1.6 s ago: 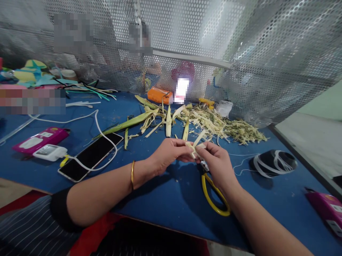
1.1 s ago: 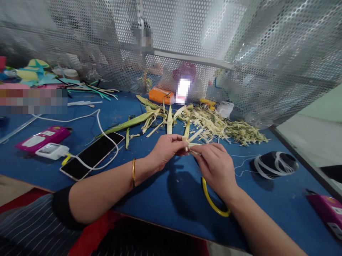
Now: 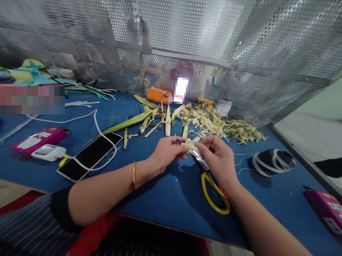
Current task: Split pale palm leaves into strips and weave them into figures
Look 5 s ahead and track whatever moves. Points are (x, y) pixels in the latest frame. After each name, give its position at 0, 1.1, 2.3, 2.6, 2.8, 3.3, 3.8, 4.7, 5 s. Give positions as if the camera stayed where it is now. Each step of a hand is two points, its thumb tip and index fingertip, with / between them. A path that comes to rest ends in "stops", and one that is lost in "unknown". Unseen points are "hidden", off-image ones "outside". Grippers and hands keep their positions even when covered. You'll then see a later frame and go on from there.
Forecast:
woven palm leaf figure: (191, 146) (190, 149) (189, 147) (190, 147) (191, 149) (190, 156) (193, 162) (191, 157) (192, 157)
left hand: (190, 148)/(189, 143) (192, 153)/(189, 149) (190, 151)/(188, 145) (190, 152)/(188, 146) (191, 152)/(189, 147) (191, 162)/(192, 160) (195, 168)/(192, 170) (200, 156)/(191, 162) (199, 158)/(189, 165)
right hand: (196, 143)/(200, 146) (195, 150)/(194, 153) (196, 149)/(194, 151) (197, 150)/(193, 148) (197, 150)/(193, 150) (192, 151)/(189, 151) (194, 147)/(196, 151) stops

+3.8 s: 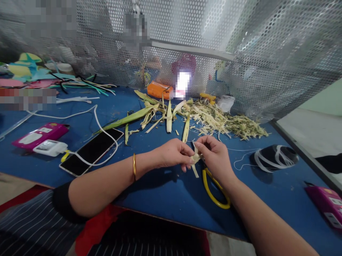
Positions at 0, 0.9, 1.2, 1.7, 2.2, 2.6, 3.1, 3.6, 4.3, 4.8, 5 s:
woven palm leaf figure: (195, 158) (193, 153) (194, 153) (187, 134) (189, 137) (189, 139) (188, 138) (190, 140) (191, 151) (193, 152) (194, 156)
left hand: (197, 163)/(193, 166) (202, 151)/(192, 158) (201, 154)/(191, 161) (195, 139)/(192, 141) (195, 145)/(195, 144) (195, 143)/(195, 143) (189, 142)/(190, 141) (192, 143)/(191, 145) (198, 149)/(191, 154) (197, 154)/(196, 157) (200, 157)/(194, 163)
right hand: (196, 142)/(197, 147) (195, 141)/(197, 148) (197, 141)/(199, 147) (205, 140)/(202, 146) (192, 147)/(192, 152) (192, 152)/(191, 160) (197, 141)/(198, 138) (194, 148)/(197, 158) (193, 143)/(197, 149) (198, 140)/(202, 147) (195, 142)/(194, 143)

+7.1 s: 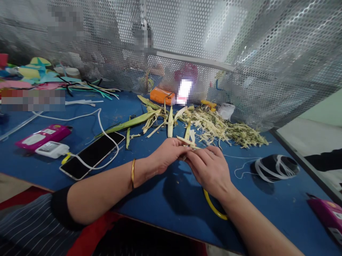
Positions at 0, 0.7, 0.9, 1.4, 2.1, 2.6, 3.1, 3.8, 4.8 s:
woven palm leaf figure: (191, 145) (191, 149) (191, 150) (194, 153) (198, 159) (191, 147) (191, 148) (196, 165) (194, 151)
left hand: (195, 151)/(197, 152) (195, 154)/(196, 152) (195, 155)/(194, 152) (195, 158)/(197, 157) (199, 158)/(198, 165) (196, 145)/(194, 151) (193, 150)/(193, 152) (200, 162)/(198, 171) (197, 151)/(199, 153)
right hand: (188, 158)/(186, 155) (191, 163)/(185, 162) (191, 166)/(184, 164) (207, 142)/(205, 146) (200, 147)/(203, 155) (197, 146)/(197, 153) (201, 150)/(198, 154) (197, 149)/(201, 153) (208, 140)/(205, 144)

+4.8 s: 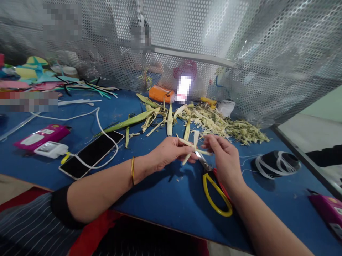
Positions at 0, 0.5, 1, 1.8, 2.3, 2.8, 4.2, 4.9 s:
woven palm leaf figure: (193, 149) (190, 143) (188, 141) (192, 152) (194, 155) (187, 143) stops
left hand: (196, 149)/(198, 151) (193, 145)/(193, 139) (193, 145)/(190, 139) (199, 151)/(198, 154) (199, 155)/(198, 161) (190, 142)/(190, 144) (191, 144)/(191, 138) (190, 139)/(196, 143)
right hand: (208, 138)/(205, 141) (188, 151)/(189, 161) (189, 152)/(189, 162) (196, 144)/(198, 150) (197, 143)/(198, 150) (191, 152)/(194, 164) (188, 154)/(189, 166) (195, 148)/(193, 153)

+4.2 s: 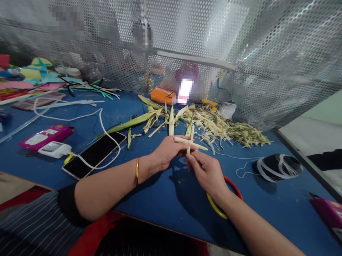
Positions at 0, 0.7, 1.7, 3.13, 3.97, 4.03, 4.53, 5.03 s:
woven palm leaf figure: (190, 144) (192, 145) (197, 142) (192, 142) (188, 140) (186, 140) (186, 152) (186, 152)
narrow pale palm leaf strip: (157, 129) (157, 129) (157, 129) (157, 129) (157, 129) (157, 129) (160, 126) (195, 115)
left hand: (194, 146)/(193, 140) (193, 141)/(198, 145) (191, 146)/(195, 146) (194, 149)/(192, 150) (189, 145)/(186, 151) (185, 145)/(183, 149) (155, 132)/(156, 134) (188, 123)/(189, 126)
right hand: (190, 156)/(191, 167) (198, 150)/(196, 155) (199, 146)/(199, 152) (195, 152)/(197, 159) (202, 148)/(203, 143) (201, 149)/(202, 141) (200, 148)/(201, 141) (210, 135)/(207, 134)

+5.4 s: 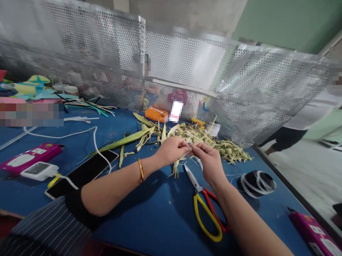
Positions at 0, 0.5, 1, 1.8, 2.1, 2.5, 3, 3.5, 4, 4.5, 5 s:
narrow pale palm leaf strip: (193, 144) (196, 149) (196, 149) (198, 151) (197, 150) (198, 151) (204, 150) (206, 151) hidden hidden hidden
wide pale palm leaf: (173, 129) (173, 129) (173, 129) (173, 129) (173, 129) (173, 129) (173, 129) (174, 129) (195, 131) (208, 143) (213, 141)
left hand: (189, 149)/(189, 152) (194, 156)/(190, 157) (190, 151)/(187, 157) (194, 152)/(192, 160) (197, 155)/(192, 157) (196, 158)/(193, 163) (192, 151)/(188, 159) (171, 134)/(168, 135) (187, 138)/(185, 141) (198, 151)/(195, 153) (194, 141)/(195, 147)
right hand: (192, 145)/(192, 150) (193, 151)/(194, 155) (193, 150)/(196, 154) (202, 145)/(203, 148) (199, 146)/(200, 151) (195, 148)/(197, 155) (209, 142)/(211, 145) (212, 144)/(217, 144) (200, 144)/(199, 143) (200, 146)/(201, 149) (212, 140)/(216, 142)

